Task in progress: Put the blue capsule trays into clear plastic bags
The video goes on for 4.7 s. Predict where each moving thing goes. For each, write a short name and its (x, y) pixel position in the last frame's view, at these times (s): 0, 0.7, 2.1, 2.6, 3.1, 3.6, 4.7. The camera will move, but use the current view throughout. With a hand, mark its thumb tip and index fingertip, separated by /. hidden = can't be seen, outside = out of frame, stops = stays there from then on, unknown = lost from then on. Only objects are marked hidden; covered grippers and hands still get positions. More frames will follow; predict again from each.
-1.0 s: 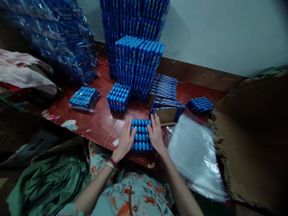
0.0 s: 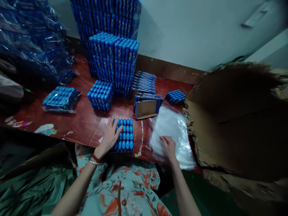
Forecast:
block of blue capsules: (123, 134) (123, 134) (123, 134) (123, 134) (121, 143) (122, 150) (122, 147)
shallow blue cardboard tray: (123, 138) (123, 138) (123, 138) (123, 138) (122, 146) (123, 155) (124, 151)
clear plastic bag: (171, 136) (168, 133) (124, 111) (99, 83) (120, 114) (118, 115) (121, 118)
left hand: (122, 126)/(119, 117) (146, 130)/(149, 122) (118, 107)/(117, 106) (84, 99)/(86, 102) (113, 124)/(115, 126) (110, 130)/(112, 130) (112, 130)/(113, 132)
right hand: (161, 136)/(159, 138) (162, 134)/(163, 135) (137, 108)/(139, 107) (131, 99)/(130, 99) (133, 124)/(131, 124) (133, 127)/(133, 124) (135, 128)/(135, 131)

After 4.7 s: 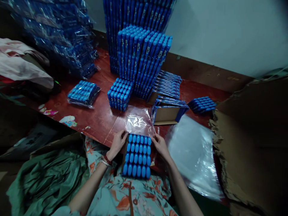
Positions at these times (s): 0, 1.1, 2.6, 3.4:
block of blue capsules: (138, 156) (137, 148) (130, 126) (130, 124)
shallow blue cardboard tray: (137, 158) (137, 152) (128, 140) (128, 137)
clear plastic bag: (139, 123) (137, 142) (135, 121) (133, 121)
left hand: (128, 133)/(128, 135) (115, 168)/(121, 169) (122, 95)/(133, 98) (118, 98)/(130, 99)
right hand: (151, 136)/(151, 138) (149, 170)/(144, 168) (161, 93)/(159, 89) (225, 54)/(210, 57)

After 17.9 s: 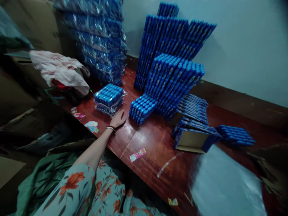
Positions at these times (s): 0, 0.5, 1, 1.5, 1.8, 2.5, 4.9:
shallow blue cardboard tray: (195, 140) (195, 140) (195, 140) (197, 142) (180, 151) (147, 143) (129, 156)
block of blue capsules: (144, 105) (144, 105) (144, 105) (144, 105) (144, 105) (146, 110) (137, 149)
left hand: (126, 117)/(125, 110) (131, 125)/(130, 116) (131, 124)/(129, 116) (133, 148)/(131, 138) (130, 137)/(121, 126) (149, 122)/(131, 103) unknown

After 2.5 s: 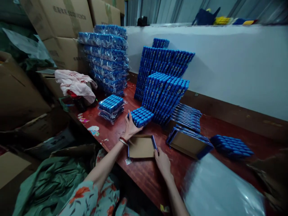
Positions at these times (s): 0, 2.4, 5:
shallow blue cardboard tray: (142, 147) (123, 152) (123, 152)
block of blue capsules: (141, 116) (130, 149) (130, 149)
green woven sack: (54, 183) hidden (12, 205)
right hand: (157, 150)/(156, 148) (101, 187)/(102, 165) (62, 172)/(61, 168)

